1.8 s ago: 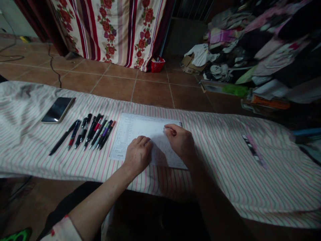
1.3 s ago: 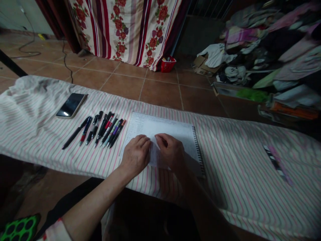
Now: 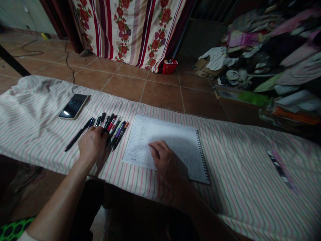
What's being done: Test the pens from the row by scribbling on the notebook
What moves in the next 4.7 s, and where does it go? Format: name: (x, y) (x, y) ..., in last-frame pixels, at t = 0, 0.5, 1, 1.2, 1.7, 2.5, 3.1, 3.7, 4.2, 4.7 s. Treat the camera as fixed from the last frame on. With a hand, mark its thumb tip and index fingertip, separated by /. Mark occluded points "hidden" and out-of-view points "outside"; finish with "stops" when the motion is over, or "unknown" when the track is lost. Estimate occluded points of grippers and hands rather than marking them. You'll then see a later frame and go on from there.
black pen (barrel): (78, 136) (78, 136) (78, 136) (78, 136) (78, 136) (79, 132) (80, 127) (125, 128) (160, 149) (165, 150)
black pen with silver clip: (106, 126) (123, 119) (156, 130) (151, 128) (117, 123) (120, 131) stops
left hand: (105, 132)/(104, 132) (120, 130)/(118, 128) (150, 143)/(149, 143) (144, 141)/(144, 140) (112, 132)/(110, 130) (85, 128)/(79, 128) (82, 127)/(78, 130) (123, 132)/(121, 130) (159, 152)/(158, 149) (166, 153)/(164, 150)
right hand: (153, 148)/(147, 146) (153, 148)/(147, 146) (156, 146)/(150, 143) (156, 146)/(151, 144) (156, 147)/(151, 145) (156, 148)/(151, 145) (156, 147)/(151, 145) (156, 144)/(153, 140) (172, 141)/(168, 146) (183, 145)/(179, 149)

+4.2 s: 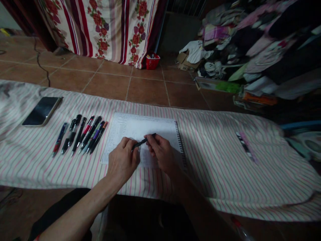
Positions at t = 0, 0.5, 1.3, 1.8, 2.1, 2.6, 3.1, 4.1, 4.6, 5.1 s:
black pen (barrel): (138, 144) (144, 145) (138, 141) (139, 141) (141, 141) (140, 142) (138, 141) (151, 140) stops
left hand: (137, 147)/(137, 144) (144, 147)/(144, 145) (139, 142)/(139, 139) (141, 142)/(142, 139) (142, 142)/(143, 138) (139, 143)/(141, 139) (137, 143)/(139, 137) (148, 141)/(149, 141) stops
right hand: (147, 134)/(146, 140) (158, 137)/(157, 142) (170, 136)/(170, 138) (171, 138)/(171, 138) (168, 140)/(169, 137) (166, 141)/(166, 137) (162, 141)/(163, 136) (159, 138)/(159, 135) (160, 137)/(161, 135) (161, 135)/(162, 136)

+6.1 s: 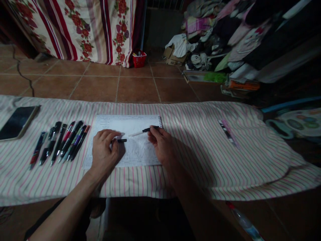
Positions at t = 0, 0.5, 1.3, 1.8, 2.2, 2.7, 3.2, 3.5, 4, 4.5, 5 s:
black pen (barrel): (119, 141) (118, 137) (119, 137) (121, 137) (125, 141) (123, 139) (120, 131) (118, 132) (115, 127) (120, 135) (123, 135)
black pen section with ink refill: (146, 131) (147, 131) (148, 131) (148, 130) (151, 130) (148, 129) (148, 129) (148, 129) (145, 130) (134, 136) (133, 137)
left hand: (115, 140)/(121, 135) (117, 138)/(122, 137) (119, 140)/(123, 138) (120, 139)/(124, 136) (126, 144)/(132, 139) (115, 138)/(120, 134) (110, 137)/(113, 133) (108, 136)/(112, 134) (109, 137)/(110, 133) (113, 139)/(114, 135) (114, 138)/(115, 135)
right hand: (150, 127)/(151, 129) (151, 128)/(152, 126) (152, 129)/(153, 123) (152, 129)/(153, 123) (156, 128)/(156, 123) (152, 127)/(154, 123) (151, 127)/(152, 124) (151, 126)/(152, 124) (148, 126)/(149, 125) (137, 128)/(134, 129) (135, 129)/(134, 130)

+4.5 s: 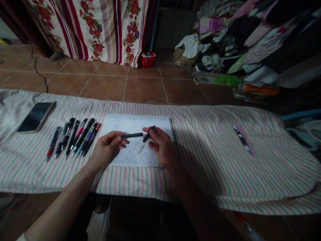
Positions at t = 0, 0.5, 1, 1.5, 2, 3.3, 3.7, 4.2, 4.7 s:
black pen (barrel): (132, 135) (135, 135) (133, 134) (129, 134) (132, 133) (122, 129) (119, 132) (115, 131) (112, 132)
black pen section with ink refill: (146, 137) (145, 137) (143, 136) (141, 136) (143, 136) (149, 131) (149, 131) stops
left hand: (125, 139)/(125, 135) (126, 137)/(126, 135) (125, 135)/(123, 136) (121, 135)/(119, 134) (123, 136)/(122, 133) (117, 135)/(113, 135) (111, 134)/(110, 137) (107, 136)/(106, 135) (104, 137)/(103, 135)
right hand: (150, 129)/(146, 130) (149, 130)/(146, 130) (148, 129)/(146, 130) (144, 129)/(143, 131) (146, 129)/(144, 131) (149, 129)/(148, 126) (154, 126)/(152, 122) (154, 127)/(154, 127) (155, 126)/(156, 129)

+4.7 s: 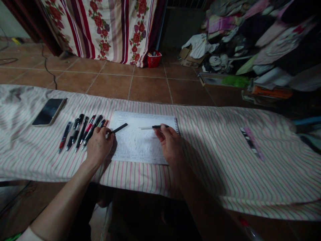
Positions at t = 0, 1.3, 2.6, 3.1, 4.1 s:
left hand: (112, 133)/(110, 131) (120, 142)/(121, 135) (109, 143)/(99, 132) (112, 146)/(104, 134) (63, 136)/(66, 136)

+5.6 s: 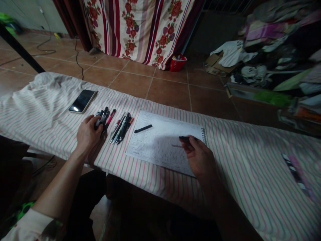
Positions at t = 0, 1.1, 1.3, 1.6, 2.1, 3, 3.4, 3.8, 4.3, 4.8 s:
black pen (barrel): (143, 129) (143, 129) (143, 129) (143, 129) (143, 129) (143, 129) (143, 129) (145, 128) (157, 132) (155, 133)
blue pen with red grip: (96, 117) (95, 125) stops
left hand: (103, 123)/(100, 117) (111, 127)/(111, 125) (110, 128)/(113, 126) (117, 130)/(114, 124) (123, 135)/(119, 128) (108, 127)/(111, 125) (130, 134)/(133, 131) (142, 131)/(144, 130) (154, 135)/(154, 133) (151, 135)/(154, 133)
right hand: (189, 137)/(189, 137) (189, 137)/(189, 137) (189, 137)/(189, 137) (189, 137)/(189, 137) (189, 137)/(189, 137) (189, 137)/(189, 137) (190, 136)/(189, 137) (192, 137)/(192, 133) (194, 138)/(194, 129) (195, 137)/(194, 135)

